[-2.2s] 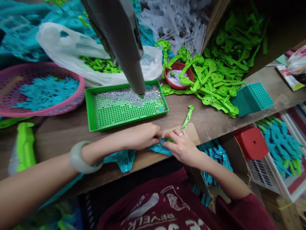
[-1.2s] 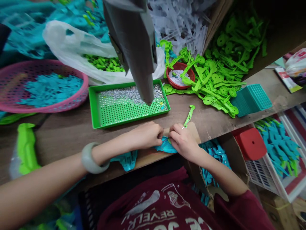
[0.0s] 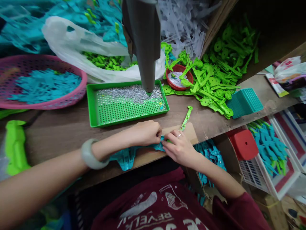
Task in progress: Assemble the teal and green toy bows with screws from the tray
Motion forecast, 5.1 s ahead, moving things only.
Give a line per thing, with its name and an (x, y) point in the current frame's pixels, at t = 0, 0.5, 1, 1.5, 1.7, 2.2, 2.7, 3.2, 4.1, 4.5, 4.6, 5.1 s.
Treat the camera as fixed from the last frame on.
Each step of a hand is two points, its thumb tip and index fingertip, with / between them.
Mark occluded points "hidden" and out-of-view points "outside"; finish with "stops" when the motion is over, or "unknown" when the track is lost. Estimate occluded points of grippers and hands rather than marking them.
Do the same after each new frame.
teal toy bow body: (123, 157) (123, 153) (120, 153) (123, 143) (125, 145) (124, 150) (124, 151) (122, 151) stops
green bow limb base half: (185, 120) (187, 119) (186, 119) (179, 129) (179, 128) (181, 127) (182, 122) (180, 125) (178, 127) (180, 125) stops
clear plastic blade insert: hidden hidden hidden hidden hidden (200, 124) (196, 110) (190, 115) (196, 109) (192, 116) (192, 116) (194, 116)
left hand: (157, 138)/(155, 142) (170, 148)/(172, 144) (173, 149)/(173, 143) (167, 149)/(171, 143) (168, 147)/(172, 142) (169, 145)/(175, 136) (168, 144)/(173, 136) (170, 143)/(171, 135) (165, 143)/(171, 135) (172, 145)/(172, 139) (172, 147)/(172, 139) (174, 147)/(175, 138)
right hand: (163, 146)/(161, 145) (176, 136)/(175, 137) (180, 133)/(179, 133) (179, 49)/(181, 53) unknown

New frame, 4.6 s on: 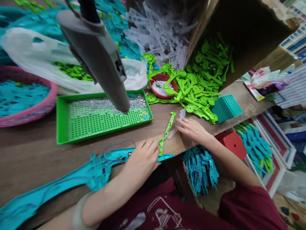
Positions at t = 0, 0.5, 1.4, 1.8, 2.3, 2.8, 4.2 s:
green bow limb base half: (166, 134) (166, 132) (160, 141) (160, 143) (166, 128) (163, 136) (164, 136)
clear plastic blade insert: (177, 125) (180, 124) (179, 120) (179, 120) (179, 120) (179, 120) (170, 135)
left hand: (158, 158)/(157, 150) (159, 159)/(160, 148) (145, 149)/(146, 154) (145, 150)/(144, 156) (143, 152)/(145, 156) (142, 161)/(147, 152) (145, 163)/(151, 155)
right hand: (180, 128)/(177, 128) (184, 129)/(176, 126) (165, 138)/(161, 139) (155, 145)/(161, 140) (155, 147)/(152, 151) (174, 133)/(165, 132) (165, 129)/(168, 131)

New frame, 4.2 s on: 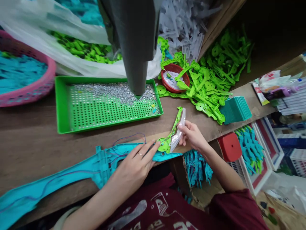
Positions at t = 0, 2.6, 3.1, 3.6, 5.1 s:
teal toy bow body: (99, 166) hidden (92, 167) (104, 166) (98, 167)
green bow limb cover half: hidden hidden hidden (268, 92) (171, 133)
right hand: (176, 126)/(178, 128) (217, 59)/(220, 57) (231, 69)/(237, 57) (258, 112)/(273, 106) (166, 157)/(163, 139)

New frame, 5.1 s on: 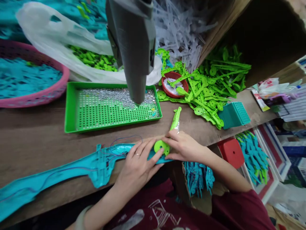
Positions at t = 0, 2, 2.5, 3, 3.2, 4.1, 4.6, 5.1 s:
teal toy bow body: (97, 166) (88, 178) (88, 178) (88, 178) (94, 168) (77, 169) (76, 178) (80, 176)
green bow limb cover half: (169, 135) hidden (166, 146) (166, 146) (166, 147) (160, 144) (161, 146) (162, 142)
gray electric screwdriver: (134, 48) hidden (183, 90) (165, 78) (162, 81) (214, 105) (204, 106) (175, 77)

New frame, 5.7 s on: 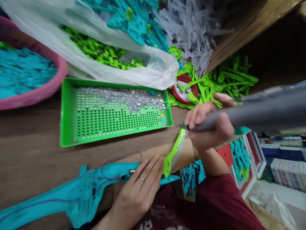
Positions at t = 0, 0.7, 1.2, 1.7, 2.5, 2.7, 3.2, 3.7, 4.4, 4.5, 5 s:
teal toy bow body: (82, 195) (83, 196) (87, 193) (87, 191) (89, 191) (90, 191) (86, 192) outside (85, 211) (87, 209) (73, 195)
green bow limb cover half: (173, 153) (173, 153) (172, 154) (172, 151) (176, 151) (175, 152) (172, 161) (167, 173) stops
gray electric screwdriver: (258, 112) (223, 153) (191, 83) (186, 80) (234, 207) (230, 224) (239, 157) hidden hidden hidden hidden
left hand: (157, 182)/(165, 168) (159, 181)/(165, 168) (158, 181)/(166, 166) (159, 176)/(166, 163) (162, 175)/(166, 163) (162, 175)/(167, 163) (157, 196)/(163, 180) (68, 220)/(79, 207) (90, 197)/(94, 181) (82, 196)/(85, 173) (71, 221)/(92, 203)
right hand: (209, 115)/(209, 101) (198, 166)/(194, 149) (160, 89)/(163, 81) (156, 91)/(160, 84) (188, 192)/(188, 165) (188, 200)/(183, 175) (203, 159)/(197, 139) (119, 166)/(106, 170) (111, 173)/(109, 179) (107, 181)/(104, 184) (111, 202)/(103, 202)

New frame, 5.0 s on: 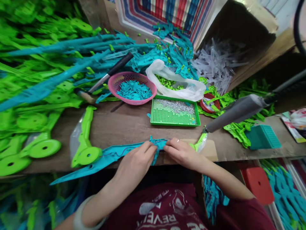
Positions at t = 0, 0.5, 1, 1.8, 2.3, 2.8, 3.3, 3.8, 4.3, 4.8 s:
teal toy bow body: (151, 144) (149, 150) (152, 156) (148, 145) (147, 145) (151, 144) (151, 144) (150, 143) (148, 145) (146, 145)
left hand: (153, 151)/(158, 150) (146, 147)/(159, 143) (153, 145)/(157, 146) (155, 156)/(161, 150) (154, 156)/(160, 153) (154, 155)/(161, 150) (157, 156)/(161, 153) (165, 153)/(165, 145) stops
right hand: (167, 151)/(162, 152) (172, 150)/(169, 150) (168, 151)/(167, 151) (161, 142)/(162, 145) (168, 141)/(168, 140) (173, 155)/(170, 154) (177, 153)/(172, 155) (181, 161)/(174, 160) (170, 141)/(168, 143) (170, 143)/(167, 145)

